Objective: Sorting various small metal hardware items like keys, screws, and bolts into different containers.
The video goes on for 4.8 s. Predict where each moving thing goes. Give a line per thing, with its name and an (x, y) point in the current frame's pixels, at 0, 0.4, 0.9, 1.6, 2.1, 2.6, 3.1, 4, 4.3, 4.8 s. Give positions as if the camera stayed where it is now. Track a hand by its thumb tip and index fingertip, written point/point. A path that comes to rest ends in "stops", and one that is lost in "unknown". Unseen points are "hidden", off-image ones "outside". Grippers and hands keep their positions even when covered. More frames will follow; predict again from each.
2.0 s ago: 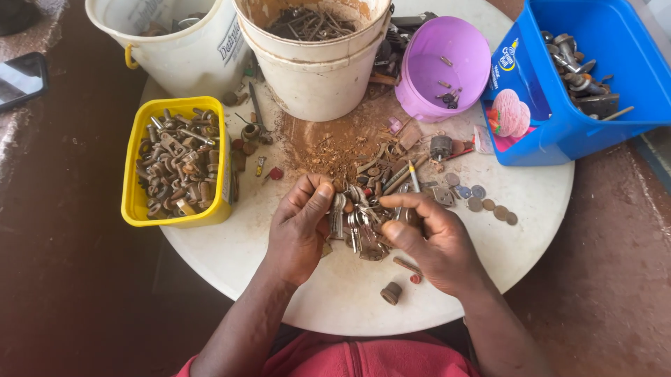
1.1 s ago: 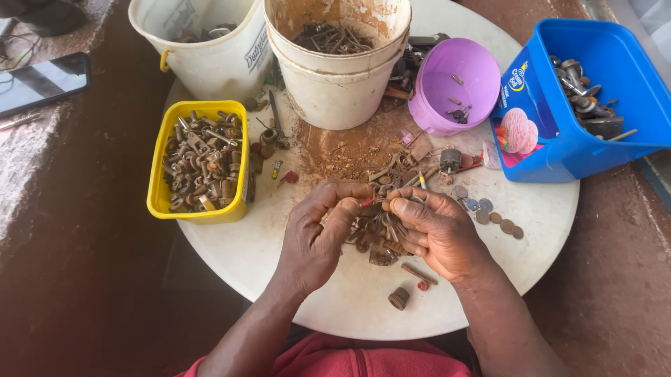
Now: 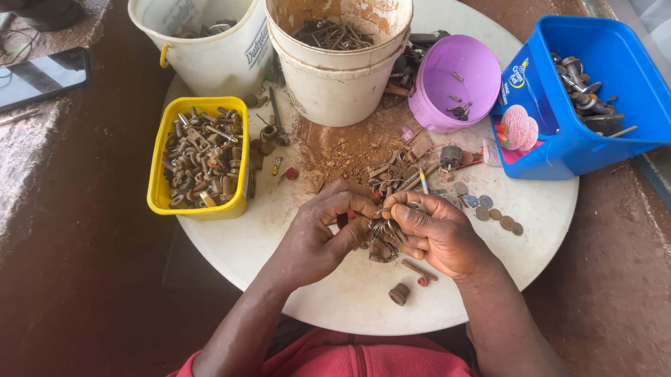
bunch of keys on a ring: (382, 228) (382, 236) (375, 246) (380, 230) (377, 231) (371, 235) (375, 244) (375, 238) (370, 235) (370, 236)
left hand: (373, 218)/(376, 216) (374, 226)/(371, 225) (361, 236)/(359, 235) (376, 220)/(380, 216) (383, 233)/(384, 227) (377, 246)/(382, 215) (368, 233)/(383, 220) (365, 226)/(359, 222) (356, 221)/(359, 218) (359, 223)/(358, 221)
right hand: (396, 208)/(382, 204) (404, 210)/(391, 206) (387, 213)/(381, 217) (392, 202)/(382, 204) (398, 217)/(378, 207) (394, 235)/(376, 229) (383, 237)/(377, 236) (382, 239)/(375, 224) (386, 230)/(374, 226) (381, 230)/(371, 225)

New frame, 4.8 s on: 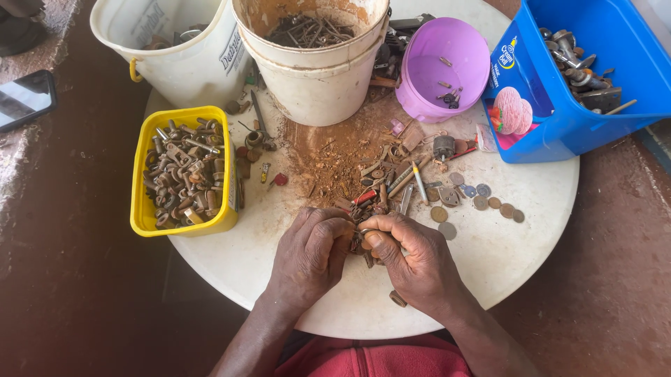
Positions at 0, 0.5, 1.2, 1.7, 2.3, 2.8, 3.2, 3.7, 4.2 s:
bunch of keys on a ring: (362, 243) (357, 241) (349, 228) (334, 228) (344, 224) (336, 232) (340, 237) (340, 244) (338, 253)
left hand: (349, 230)/(348, 228) (343, 230)/(352, 212) (344, 241)/(339, 233) (339, 248)/(331, 260) (345, 240)/(348, 250) (341, 243)/(337, 209) (327, 215)/(338, 210) (332, 217)/(340, 217) (342, 226)/(337, 227)
right hand: (373, 236)/(363, 230) (356, 237)/(359, 223) (356, 219)/(356, 221) (344, 229)/(343, 218) (357, 225)/(357, 212) (364, 226)/(353, 224) (366, 216)/(352, 209) (360, 217)/(355, 214) (356, 214)/(353, 215)

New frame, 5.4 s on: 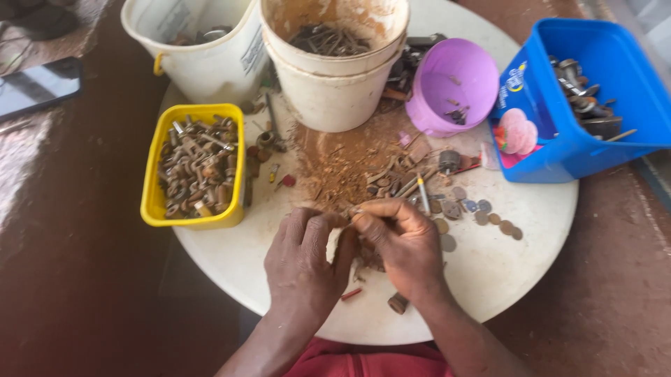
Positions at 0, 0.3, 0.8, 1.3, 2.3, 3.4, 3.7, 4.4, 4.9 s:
bunch of keys on a ring: (351, 230) (342, 233) (364, 223) (362, 223) (359, 215) (597, 91) stops
left hand: (349, 226)/(341, 223) (356, 226)/(347, 213) (357, 232)/(360, 217) (359, 215)/(358, 214) (352, 209)/(354, 203) (371, 231)/(381, 218) (381, 220)/(387, 214) (457, 184)/(459, 187) (458, 212)/(456, 206)
right hand: (358, 219)/(361, 212) (352, 218)/(359, 219) (375, 201)/(374, 206) (370, 204)/(374, 200) (372, 209)/(361, 191) (637, 61)/(659, 27) (548, 220)/(541, 207) (506, 234)/(502, 219) (489, 227)/(488, 205)

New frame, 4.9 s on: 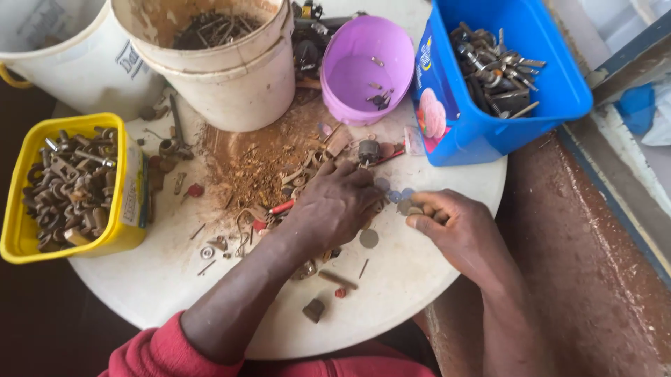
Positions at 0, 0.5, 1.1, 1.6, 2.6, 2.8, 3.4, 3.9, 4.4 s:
left hand: (376, 208)/(376, 202) (342, 166)/(349, 158) (371, 215)/(364, 215) (374, 215)/(363, 216) (300, 242)/(305, 240) (292, 246)/(306, 238) (271, 247)/(287, 238) (265, 270)/(284, 259) (292, 240)/(330, 234)
right hand: (412, 221)/(413, 197) (404, 213)/(396, 196) (389, 239)/(384, 220) (371, 254)/(370, 234) (376, 211)/(377, 193) (374, 214)/(369, 210) (364, 212)/(372, 210) (351, 215)/(365, 211) (301, 263)/(311, 257)

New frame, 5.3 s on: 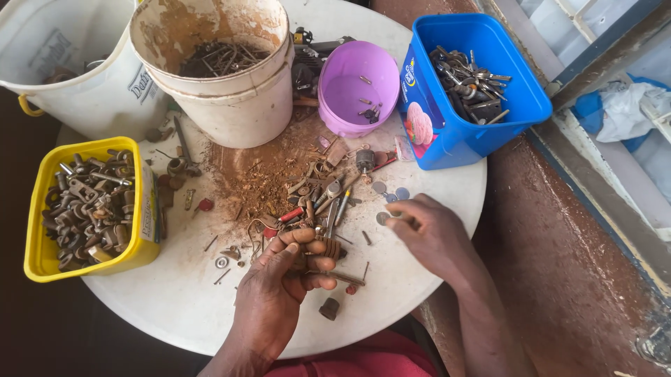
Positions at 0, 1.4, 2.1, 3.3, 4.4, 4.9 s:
left hand: (295, 247)/(313, 236) (322, 248)/(342, 238) (304, 210)/(310, 187) (298, 234)/(313, 216) (299, 227)/(314, 218) (242, 221)/(254, 208)
right hand: (389, 219)/(386, 210) (352, 247)/(352, 243) (383, 196)/(382, 177) (312, 260)/(313, 238) (305, 233)/(309, 231) (402, 189)/(394, 175)

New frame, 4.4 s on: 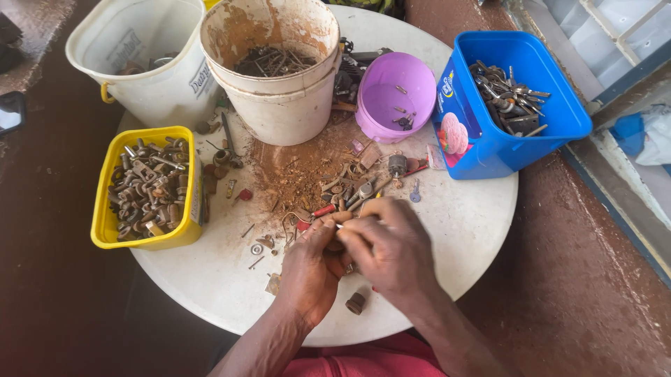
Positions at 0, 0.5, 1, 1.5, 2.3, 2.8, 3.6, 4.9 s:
ridged rusty block: (355, 247) (355, 247) (355, 247) hidden hidden hidden (362, 216) (357, 212)
left hand: (333, 222)/(347, 215) (282, 212)/(294, 201) (288, 223)/(299, 211) (308, 220)/(331, 214) (253, 219)/(260, 200) (232, 221)/(239, 201) (212, 232)/(217, 211) (225, 254)/(228, 236)
right hand: (342, 227)/(346, 225) (435, 195)/(427, 181) (419, 167)/(417, 153) (333, 227)/(329, 227) (378, 200)/(379, 187) (354, 224)/(354, 212) (384, 223)/(378, 212) (306, 252)/(297, 246)

